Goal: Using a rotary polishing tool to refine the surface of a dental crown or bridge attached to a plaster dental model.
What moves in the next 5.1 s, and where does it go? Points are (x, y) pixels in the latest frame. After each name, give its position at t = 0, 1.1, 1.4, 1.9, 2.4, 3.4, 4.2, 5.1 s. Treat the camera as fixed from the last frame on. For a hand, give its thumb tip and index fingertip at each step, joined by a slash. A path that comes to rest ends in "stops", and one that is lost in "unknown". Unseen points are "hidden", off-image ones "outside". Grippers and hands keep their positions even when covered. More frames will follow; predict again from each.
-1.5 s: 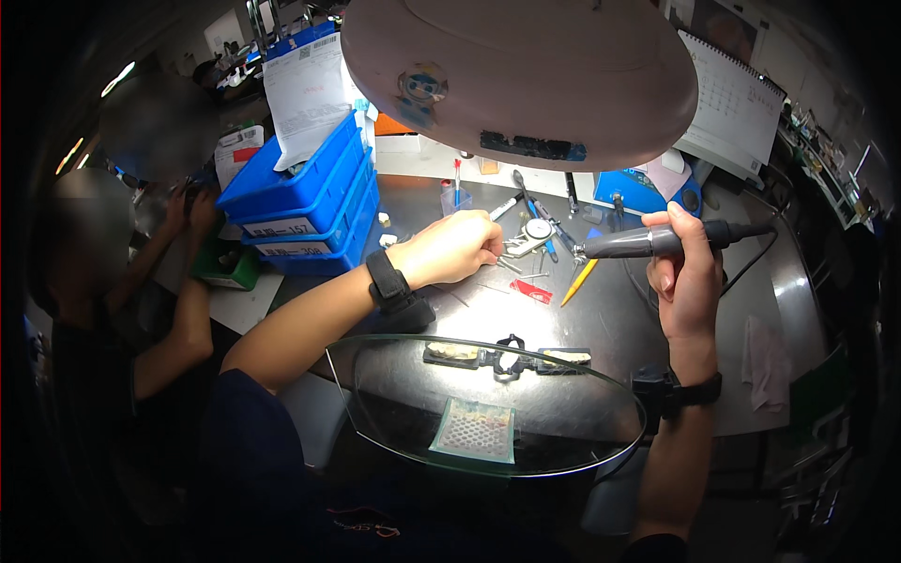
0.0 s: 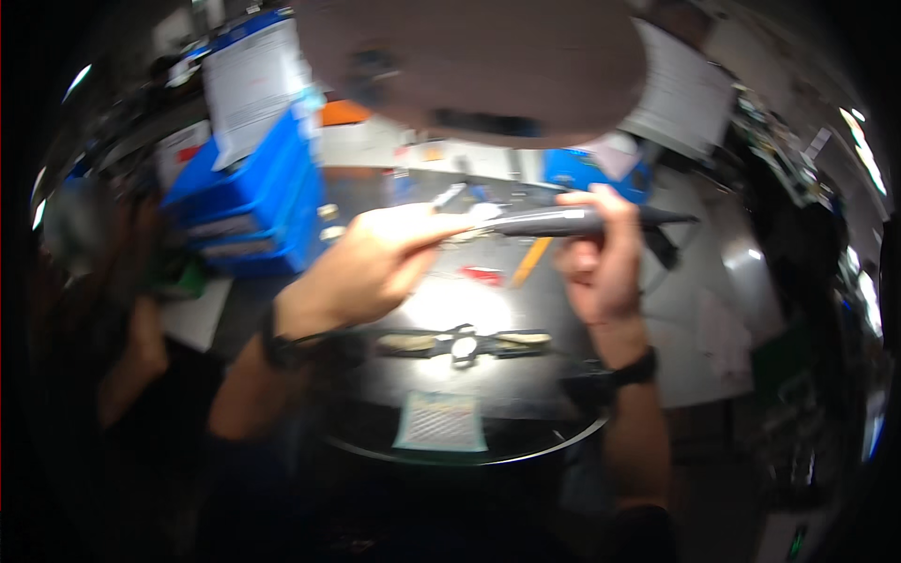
dark gray rotary handpiece: (577, 221) (540, 275) (589, 288) (583, 339) (567, 347) (538, 387) (520, 380) (526, 382)
green-tipped polishing bur: hidden hidden (487, 230) (502, 307) (468, 309) (477, 352) (467, 370) (461, 381)
left hand: (431, 244)/(468, 221) (469, 297)/(479, 257) (403, 300)/(405, 273) (410, 350)/(406, 334) (409, 342)/(407, 332) (451, 401)/(456, 378) (448, 403)/(441, 376) (451, 406)/(438, 392)
right hand: (605, 190)/(564, 201) (493, 272)/(478, 232) (572, 268)/(542, 232) (553, 324)/(539, 305) (511, 316)/(491, 304) (503, 375)/(499, 350) (497, 397)/(488, 363) unknown

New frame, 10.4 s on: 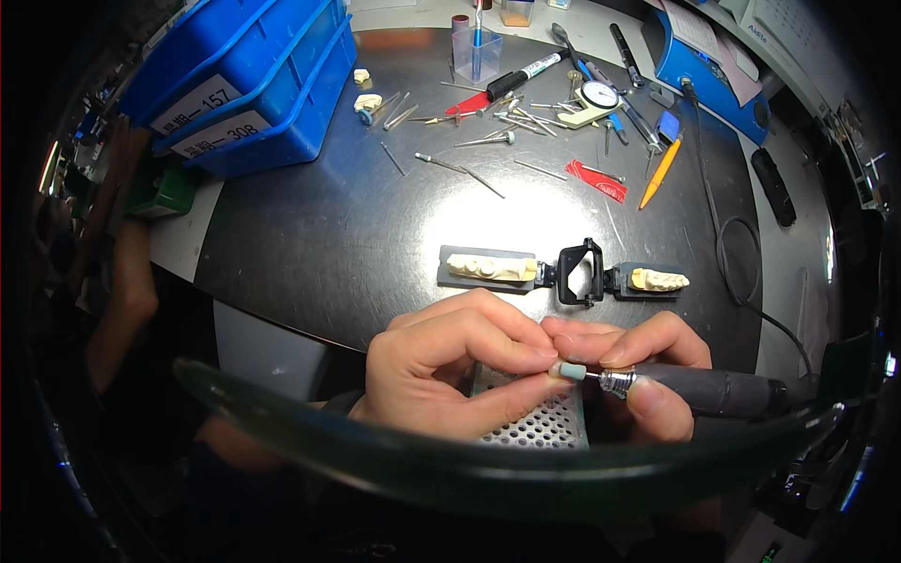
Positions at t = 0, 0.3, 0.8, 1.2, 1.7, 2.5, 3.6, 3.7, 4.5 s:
dark gray rotary handpiece: (695, 390) (696, 385) (694, 389) (692, 390) (697, 385) (698, 382) (734, 255) (734, 254) (733, 246)
small ivory dental crown: (556, 372) (558, 368) (558, 367) (559, 368) (560, 369) (561, 367) (491, 272) (491, 272) hidden
green-tipped polishing bur: (574, 372) (575, 361) (573, 363) (570, 366) (577, 358) (578, 357) (723, 353) (723, 353) hidden
right hand: (645, 400)/(609, 361) (645, 383)/(609, 346) (640, 394)/(603, 348) (630, 406)/(601, 360) (644, 382)/(609, 352) (643, 380)/(615, 350) (721, 269)/(736, 318) (721, 269)/(738, 317) (664, 297)/(677, 268)

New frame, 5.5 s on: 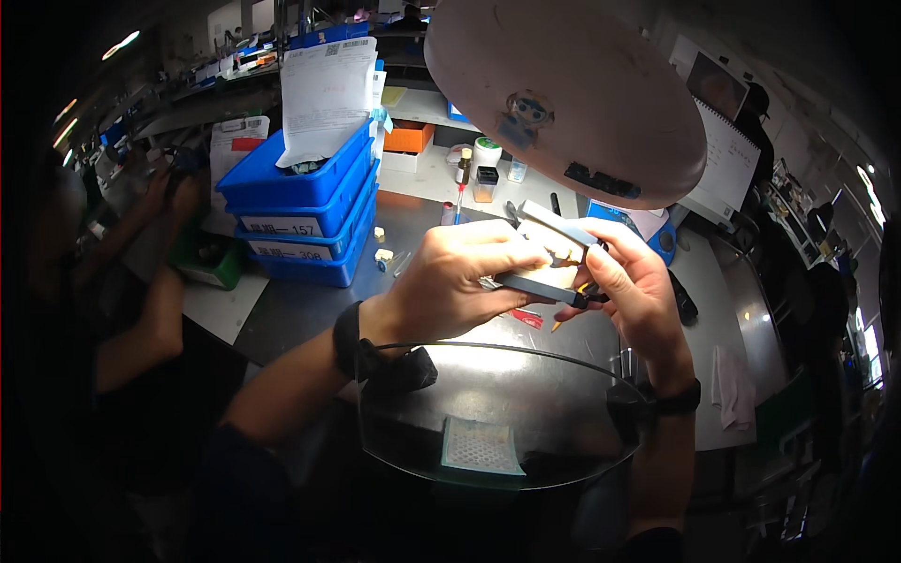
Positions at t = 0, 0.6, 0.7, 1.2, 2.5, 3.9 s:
plaster dental model on black articulator: (555, 256) (560, 244) (567, 245) (565, 246) (507, 357) (507, 357)
left hand: (525, 293)/(541, 259) (537, 291)/(553, 253) (536, 293)/(542, 221) (525, 292)/(529, 193) (270, 304)/(292, 318) unknown
right hand: (594, 247)/(571, 231) (626, 245)/(612, 225) (630, 252)/(620, 229) (568, 338)/(637, 215) (731, 385)/(727, 326) (755, 462)/(739, 398)

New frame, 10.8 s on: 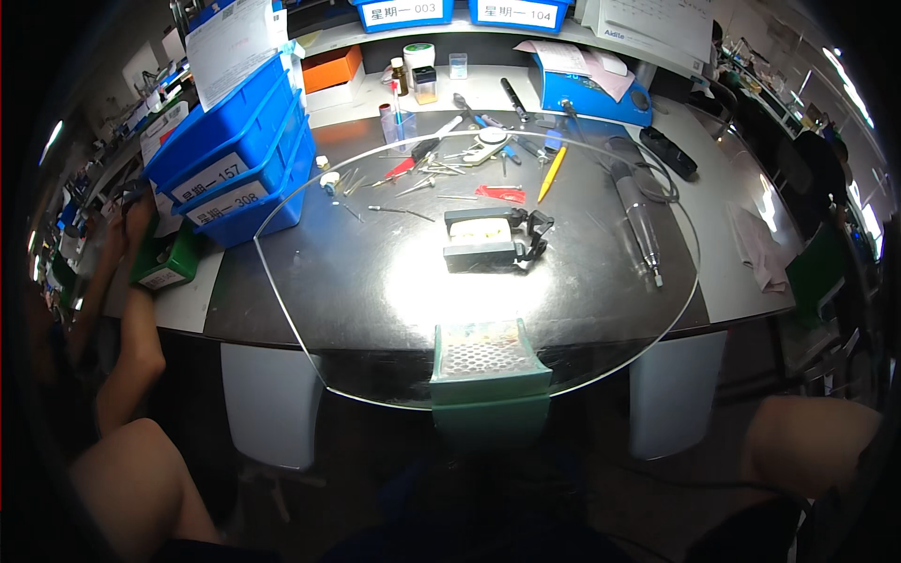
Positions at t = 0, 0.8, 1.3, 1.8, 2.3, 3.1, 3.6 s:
plaster dental model on black articulator: (487, 239) (487, 239) (493, 242) (520, 101) (532, 107) (530, 128) (522, 132)

